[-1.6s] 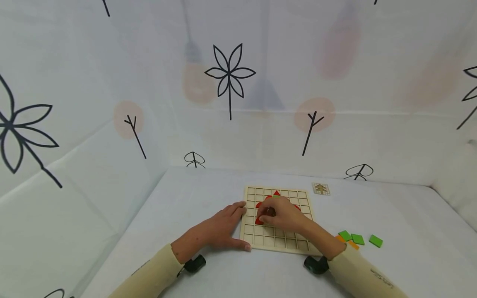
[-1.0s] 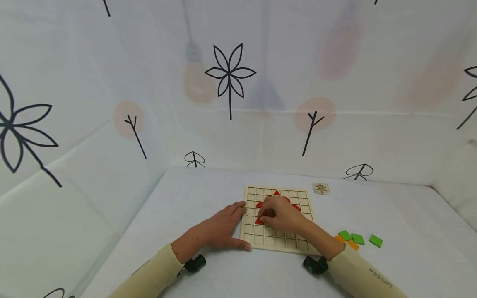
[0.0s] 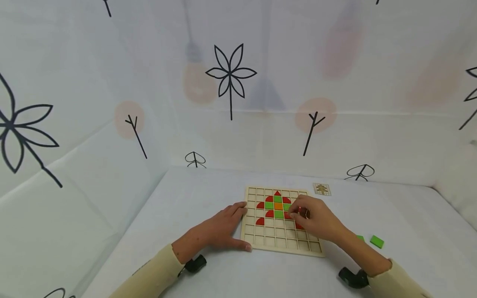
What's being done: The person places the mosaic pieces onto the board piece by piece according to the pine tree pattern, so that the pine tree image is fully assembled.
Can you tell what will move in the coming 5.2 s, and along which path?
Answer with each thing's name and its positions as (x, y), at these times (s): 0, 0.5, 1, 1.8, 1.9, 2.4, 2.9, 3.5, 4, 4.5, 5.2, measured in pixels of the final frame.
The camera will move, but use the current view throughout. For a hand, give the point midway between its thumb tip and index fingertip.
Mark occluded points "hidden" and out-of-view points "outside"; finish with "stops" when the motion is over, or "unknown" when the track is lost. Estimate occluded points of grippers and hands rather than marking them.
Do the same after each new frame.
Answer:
green square tile: (358, 239) (358, 239) (358, 239) (358, 239) (358, 239) (358, 239) (357, 240) (352, 237) (332, 237) (312, 236) (290, 228)
right hand: (297, 217) (324, 218) (344, 226) (361, 239) (360, 240) (361, 240) (360, 244) (356, 242) (337, 241) (316, 239) (294, 230)

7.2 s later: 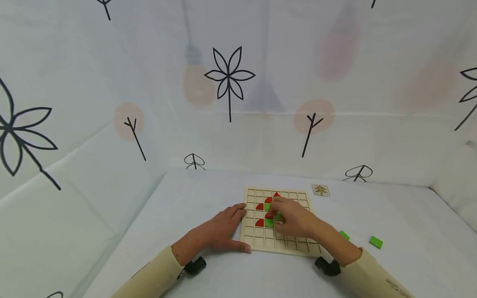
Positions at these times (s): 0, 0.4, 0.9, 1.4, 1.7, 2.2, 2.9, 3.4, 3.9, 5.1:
green square tile: (376, 243) (376, 243) (376, 243) (376, 243) (376, 243) (375, 241) (374, 240) (375, 238) (359, 232) (303, 222)
right hand: (280, 222) (290, 225) (321, 227) (357, 229) (373, 229) (379, 238) (378, 241) (376, 241) (362, 236) (308, 225)

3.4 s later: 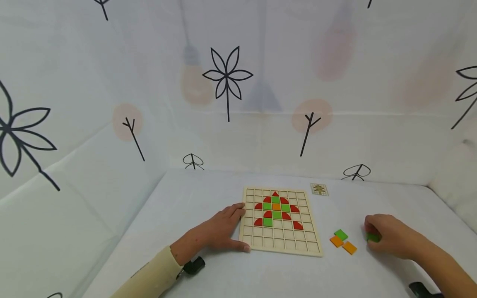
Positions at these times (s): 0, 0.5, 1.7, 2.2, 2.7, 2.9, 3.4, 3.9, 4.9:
green square tile: (373, 237) (357, 230) (301, 221) (290, 221) stops
right hand: (374, 240) (360, 234) (306, 224) (294, 225) (293, 225) (295, 226) (316, 231) (333, 237) (342, 242)

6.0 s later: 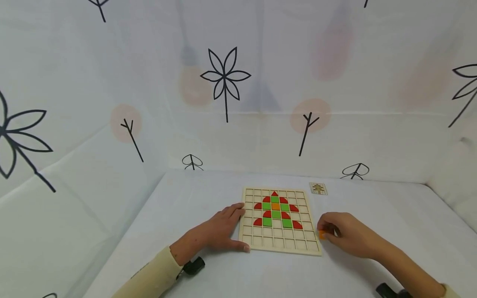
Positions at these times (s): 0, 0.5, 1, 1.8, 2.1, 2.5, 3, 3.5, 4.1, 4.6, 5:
orange square tile: (323, 234) (301, 228) (286, 223) (277, 223) stops
right hand: (327, 236) (306, 227) (290, 223) (280, 223) (280, 221) (281, 221) (281, 223) (281, 224) (308, 226) (333, 226) (343, 234)

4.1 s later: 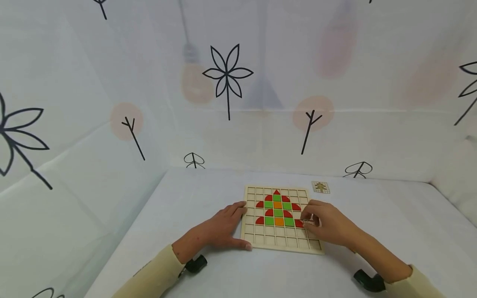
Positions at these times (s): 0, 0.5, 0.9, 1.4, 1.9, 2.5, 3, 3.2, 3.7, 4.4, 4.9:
green square tile: (347, 232) (347, 232) (347, 232) (347, 232) (347, 233) (341, 228) (318, 222) (309, 222) (290, 225) (280, 231) (280, 231)
right hand: (310, 224) (336, 225) (346, 233) (352, 236) (354, 237) (348, 232) (323, 225) (315, 226) (297, 225) (286, 229) (287, 230)

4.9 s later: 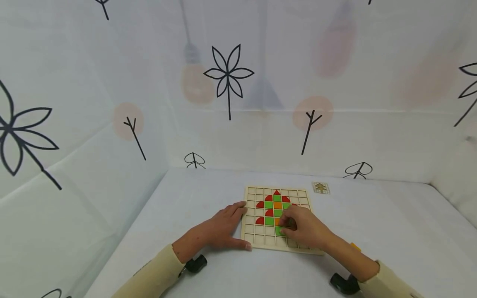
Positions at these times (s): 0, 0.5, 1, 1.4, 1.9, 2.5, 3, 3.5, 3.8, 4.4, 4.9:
orange square tile: (356, 248) (356, 248) (356, 248) (356, 248) (356, 248) (353, 247) (349, 246) (329, 236) (313, 231) (293, 231) (283, 238)
right hand: (287, 230) (307, 232) (333, 232) (348, 234) (355, 241) (358, 247) (356, 247) (336, 238) (320, 232) (298, 232) (288, 237)

